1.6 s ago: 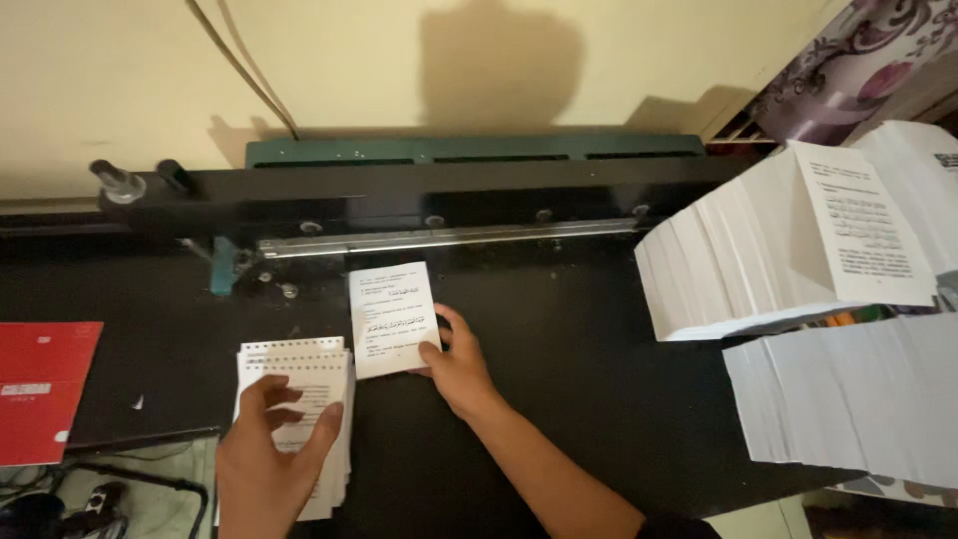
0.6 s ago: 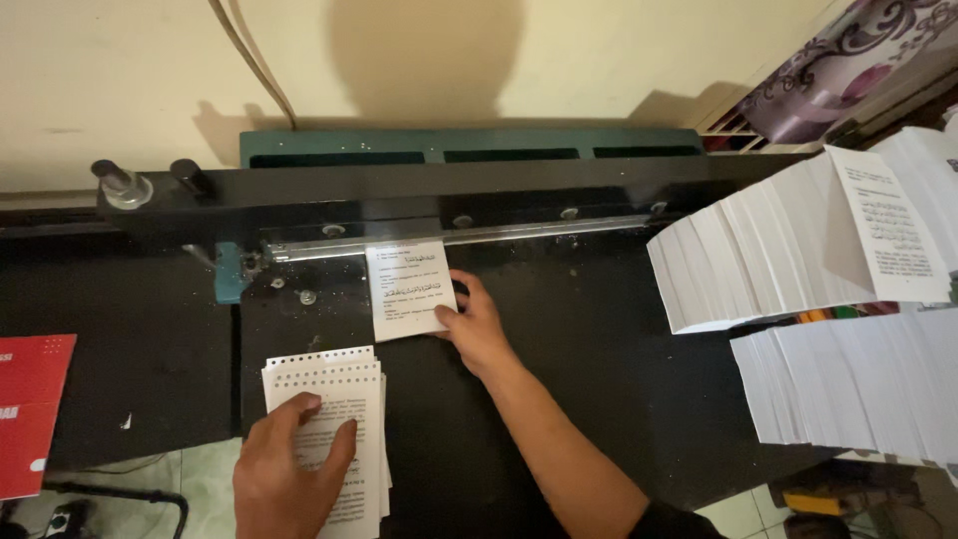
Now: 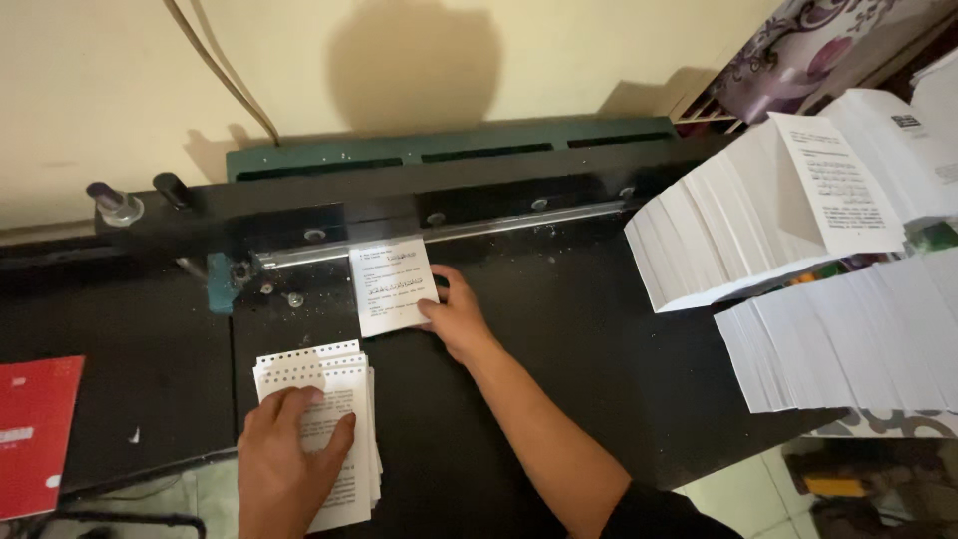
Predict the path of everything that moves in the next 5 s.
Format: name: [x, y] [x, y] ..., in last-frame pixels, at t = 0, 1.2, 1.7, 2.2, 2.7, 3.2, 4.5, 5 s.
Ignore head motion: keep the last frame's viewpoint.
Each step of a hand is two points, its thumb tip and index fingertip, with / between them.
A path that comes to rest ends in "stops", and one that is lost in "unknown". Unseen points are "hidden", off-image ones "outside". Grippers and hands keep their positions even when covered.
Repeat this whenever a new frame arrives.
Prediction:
small bundle of printed pages: [394, 284] [340, 431] [380, 389] stops
small bundle of printed pages: [838, 184] [838, 184] [838, 184] [838, 184] [835, 185] [845, 178] [596, 344] [604, 359]
left hand: [348, 429]/[319, 404] [395, 441]/[317, 428] [387, 411]/[297, 409] [771, 149]/[747, 116] [828, 130]/[802, 141] [815, 135]/[797, 124] [564, 317]/[552, 293] [580, 311]/[569, 287]
right hand: [423, 314]/[427, 279] [534, 381]/[518, 354] [694, 347]/[689, 341] [827, 314]/[895, 268] [829, 301]/[887, 259] [810, 301]/[862, 255] [660, 364]/[631, 336] [677, 360]/[633, 340]

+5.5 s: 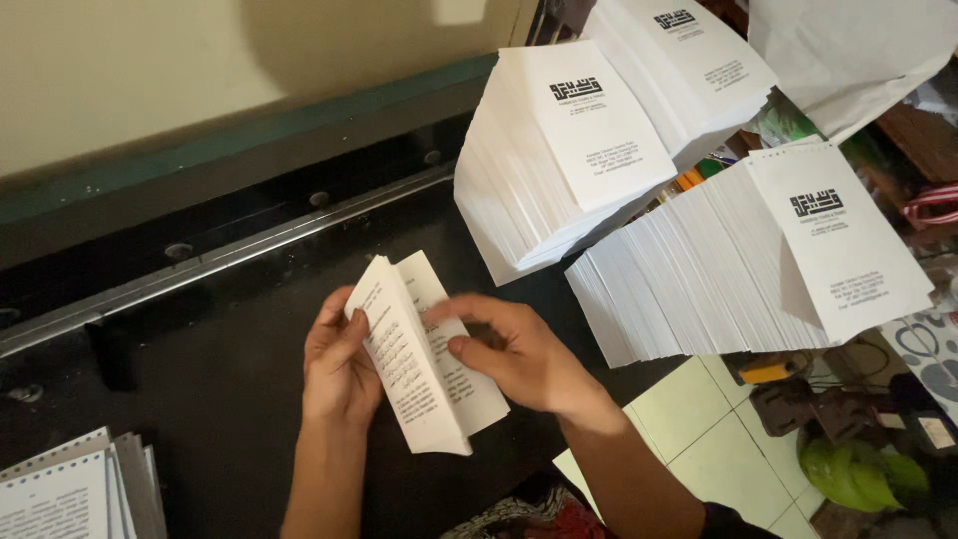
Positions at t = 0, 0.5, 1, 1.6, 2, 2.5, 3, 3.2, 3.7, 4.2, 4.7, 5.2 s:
small bundle of printed pages: [404, 359] [397, 378] [408, 376] [412, 393] [348, 372] [342, 362] [350, 369] [340, 362] [232, 352] [176, 369] [146, 341] [144, 339]
small bundle of pages with Arabic text: hidden hidden [461, 366] [596, 152] [576, 128] stops
left hand: [362, 324]/[356, 301] [364, 329]/[359, 304] [376, 325]/[378, 299] [379, 348]/[369, 317] [302, 360]/[273, 336] [343, 385]/[326, 365] [346, 384]/[330, 380] [335, 379]/[322, 372] [251, 400]/[239, 370] [67, 521]/outside outside outside
right hand: [453, 350]/[433, 313] [421, 382]/[412, 371] [464, 363]/[444, 290] [645, 141]/[654, 59] [597, 120]/[621, 52] [364, 389]/[353, 362] [360, 374]/[358, 372] [356, 371]/[355, 369] [310, 398]/[317, 336] [222, 409]/[241, 354] [181, 374]/[197, 326] [179, 377]/[196, 325]

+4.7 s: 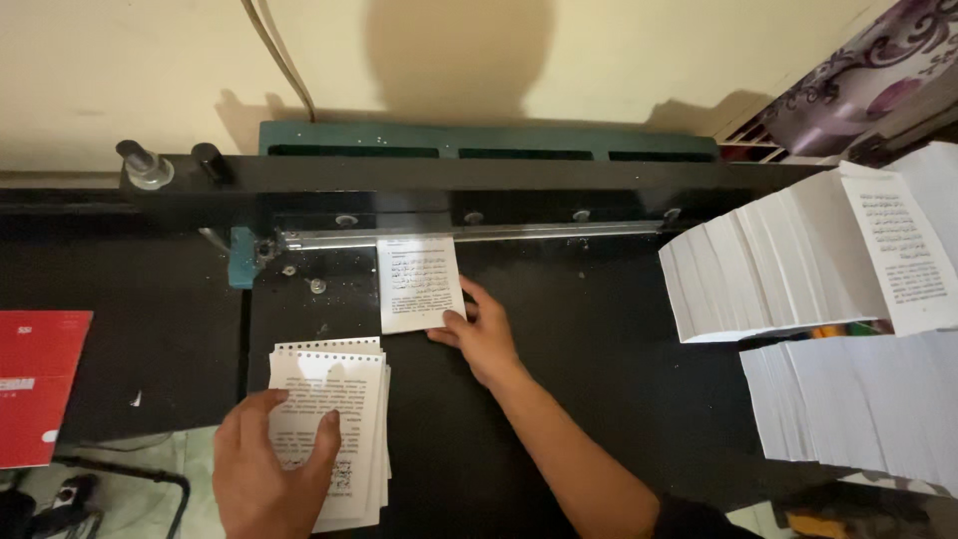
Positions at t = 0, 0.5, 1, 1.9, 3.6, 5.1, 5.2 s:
small bundle of printed pages: [419, 281] [420, 280] [418, 280] [452, 318] hidden hidden hidden
small bundle of pages with Arabic text: [903, 247] [903, 247] [903, 247] [903, 247] [903, 247] [931, 234] outside
left hand: [332, 426]/[286, 403] [353, 422]/[311, 397] [374, 434]/[320, 400] [419, 451]/[385, 419] unknown
right hand: [446, 321]/[456, 285] [445, 322]/[458, 284] [446, 322]/[456, 284] [506, 384]/[516, 327] [851, 421]/[908, 385] [858, 380]/[940, 339] [899, 390]/[955, 363]

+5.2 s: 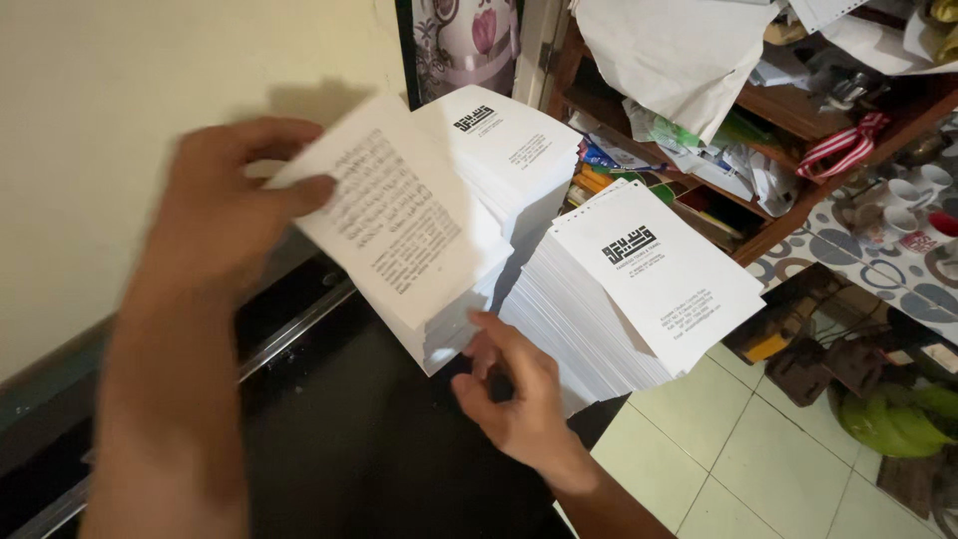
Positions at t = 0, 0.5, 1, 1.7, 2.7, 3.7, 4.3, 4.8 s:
small bundle of pages with Arabic text: [383, 210] [266, 491] [325, 506] [330, 514] outside outside outside outside
left hand: [320, 201]/[317, 150] [224, 517]/[199, 486] [309, 538]/[298, 523] [320, 538]/outside outside outside outside outside
right hand: [458, 384]/[470, 332] outside/[336, 428] [341, 533]/[334, 515] [342, 522]/[342, 519] outside outside/[135, 521] outside/[132, 509] outside/[133, 509]

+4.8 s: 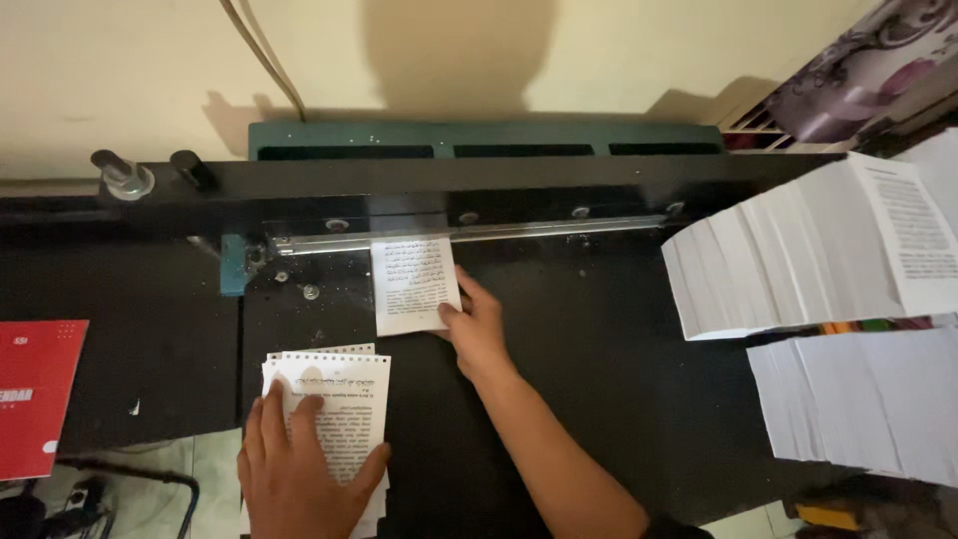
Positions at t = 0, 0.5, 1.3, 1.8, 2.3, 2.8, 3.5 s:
small bundle of pages with Arabic text: [415, 281] [413, 281] [415, 281] [415, 282] [417, 282] [416, 282] [538, 372]
left hand: [386, 452]/[317, 412] [385, 449]/[314, 411] [386, 448]/[314, 408] [391, 448]/[313, 405] [389, 447]/[316, 408] [389, 450]/[315, 411] [388, 453]/[344, 418]
right hand: [442, 314]/[456, 274] [441, 309]/[458, 274] [443, 310]/[455, 273] [445, 313]/[451, 271] [446, 314]/[450, 270] [448, 320]/[466, 280] [600, 420]/[597, 363]

